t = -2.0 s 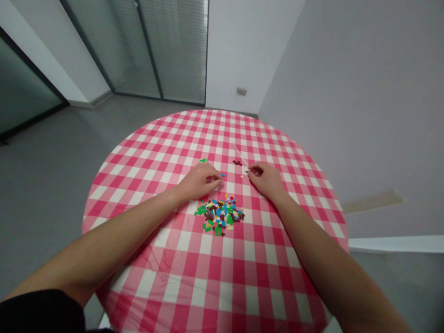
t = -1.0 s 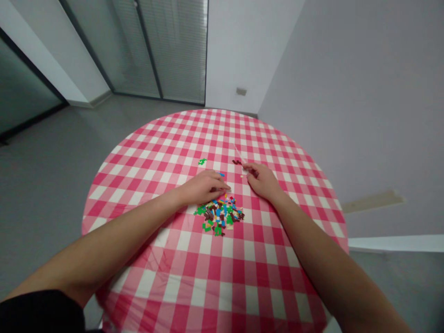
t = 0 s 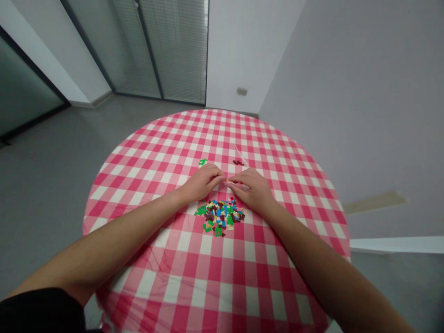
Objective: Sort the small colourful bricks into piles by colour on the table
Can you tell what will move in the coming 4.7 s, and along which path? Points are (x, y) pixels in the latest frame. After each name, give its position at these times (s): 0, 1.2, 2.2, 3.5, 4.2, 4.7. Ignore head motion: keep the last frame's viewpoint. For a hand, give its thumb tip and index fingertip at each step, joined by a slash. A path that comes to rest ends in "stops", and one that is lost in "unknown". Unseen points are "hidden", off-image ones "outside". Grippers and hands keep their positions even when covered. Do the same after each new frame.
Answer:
small yellow brick: (227, 179) (208, 179) stops
small yellow brick: hidden hidden (220, 199) (231, 187) stops
left hand: (225, 177)/(223, 183) (204, 177)/(206, 181) (201, 176)/(204, 179) (229, 187)/(231, 187) (226, 186)/(230, 187) (215, 172)/(215, 176)
right hand: (229, 184)/(228, 182) (232, 182)/(228, 182) (225, 202)/(217, 203) (231, 187)/(232, 186) (232, 188)/(230, 188) (232, 189)/(230, 190)

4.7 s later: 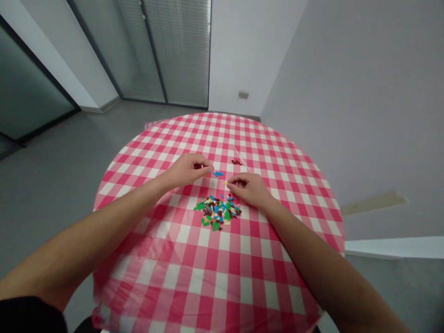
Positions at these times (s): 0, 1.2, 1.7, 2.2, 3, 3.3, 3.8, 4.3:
small yellow brick: (227, 183) (220, 189) (220, 189) (201, 172) (203, 175) stops
small blue brick: hidden hidden hidden (222, 194) (221, 194) (222, 190) (232, 173) (230, 179)
left hand: (213, 169)/(212, 173) (220, 193)/(222, 194) (217, 189)/(222, 189) (199, 171)/(199, 172) (200, 174)/(201, 174) stops
right hand: (228, 186)/(227, 186) (223, 191)/(219, 191) (219, 193)/(219, 192) (226, 188)/(224, 190) (223, 195)/(222, 197) (225, 190)/(222, 193) (232, 175)/(235, 173) (232, 183)/(229, 181)

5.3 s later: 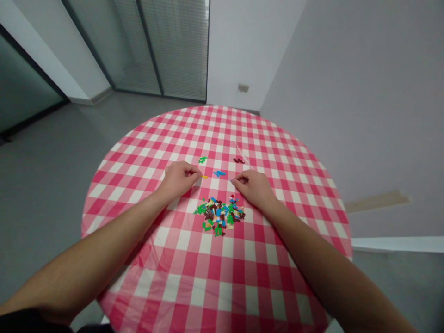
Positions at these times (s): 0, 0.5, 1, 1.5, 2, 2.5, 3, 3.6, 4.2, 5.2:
blue brick: (213, 199) (213, 199) (214, 198) (215, 191) (218, 187) (219, 189) (219, 187) (220, 185) (225, 182) (225, 177)
left hand: (199, 173)/(201, 176) (206, 183)/(209, 184) (211, 200)/(218, 200) (215, 191)/(215, 195) (216, 188)/(213, 187) (219, 192)/(216, 191) (217, 190)/(219, 187) (217, 186)/(219, 188) (211, 179)/(218, 180) (205, 191)/(213, 195)
right hand: (234, 181)/(235, 184) (235, 181)/(228, 179) (234, 183)/(227, 179) (233, 182)/(228, 180) (222, 190)/(220, 187) (222, 191)/(219, 190) (223, 187)/(219, 191) (222, 189)/(219, 187) (227, 184)/(225, 182) (232, 183)/(224, 178)

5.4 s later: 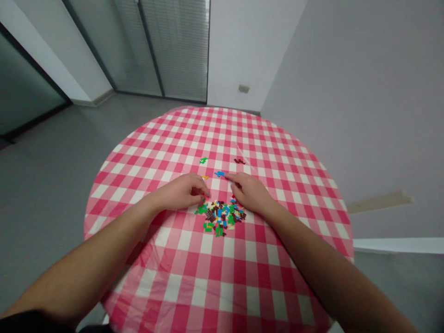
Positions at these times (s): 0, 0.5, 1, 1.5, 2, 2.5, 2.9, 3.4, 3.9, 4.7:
small green brick: (205, 201) (209, 189) (202, 165) (199, 168) (199, 168) (202, 163) stops
tiny white brick: hidden hidden hidden hidden hidden hidden hidden (203, 195) (215, 193) (218, 192)
left hand: (202, 197)/(210, 200) (208, 187)/(210, 190) (198, 168)/(201, 165) (196, 169)/(198, 168) (197, 175)/(200, 176) (199, 176)/(203, 166) (201, 196)/(207, 202) (200, 194)/(202, 198) (216, 195)/(212, 193) (216, 191)/(219, 183)
right hand: (233, 184)/(224, 175) (233, 185)/(225, 175) (232, 186)/(224, 175) (232, 186)/(224, 176) (232, 186)/(225, 176) (232, 186)/(224, 175) (233, 187)/(224, 175) (233, 184)/(226, 179) (219, 200)/(217, 196) (220, 195)/(217, 192)

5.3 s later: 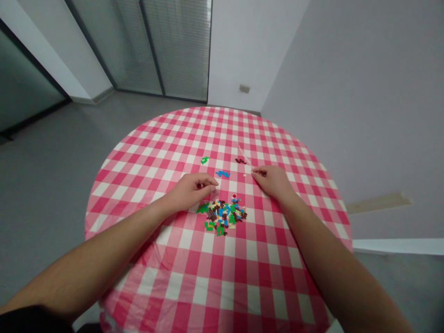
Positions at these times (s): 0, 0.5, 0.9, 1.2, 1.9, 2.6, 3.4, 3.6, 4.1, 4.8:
flat green brick: (200, 210) (200, 210) (200, 210) (200, 210) (203, 209) (204, 209) (205, 210) (206, 208) (214, 192) (222, 190)
left hand: (215, 188)/(217, 188) (214, 189)/(217, 190) (207, 195)/(212, 195) (200, 210)/(205, 208) (200, 210)/(202, 210) (198, 209)/(201, 213) (198, 210)/(203, 212) (201, 209)/(204, 213) (209, 195)/(209, 195) (221, 195)/(220, 194)
right hand: (254, 173)/(251, 172) (254, 172)/(251, 170) (255, 174)/(252, 174) (254, 172)/(252, 171) (250, 172)/(247, 171) (249, 173)/(246, 172) (248, 173)/(244, 172) (245, 176)/(241, 175) (231, 188)/(227, 187) (224, 194)/(221, 191)

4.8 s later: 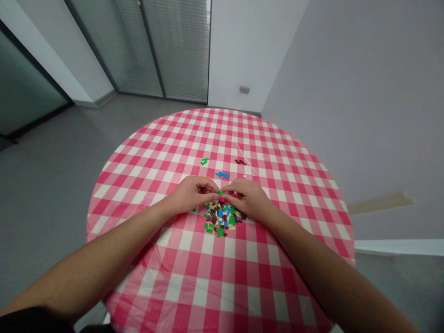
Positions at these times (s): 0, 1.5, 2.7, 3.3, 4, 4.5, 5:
flat green brick: (221, 192) (221, 189) (198, 170) (201, 164) stops
tiny green brick: (194, 210) (194, 210) (194, 210) (194, 210) (195, 210) (215, 194) (220, 189)
left hand: (220, 197)/(220, 196) (217, 189)/(219, 190) (196, 172)/(195, 172) (197, 174)/(202, 168) (196, 213)/(196, 214) (214, 193)/(214, 195) (220, 194)/(215, 190)
right hand: (223, 196)/(221, 193) (223, 192)/(220, 192) (228, 189)/(222, 188) (227, 189)/(222, 189) (228, 187)/(222, 187) (227, 189)/(221, 187) (224, 193)/(220, 192)

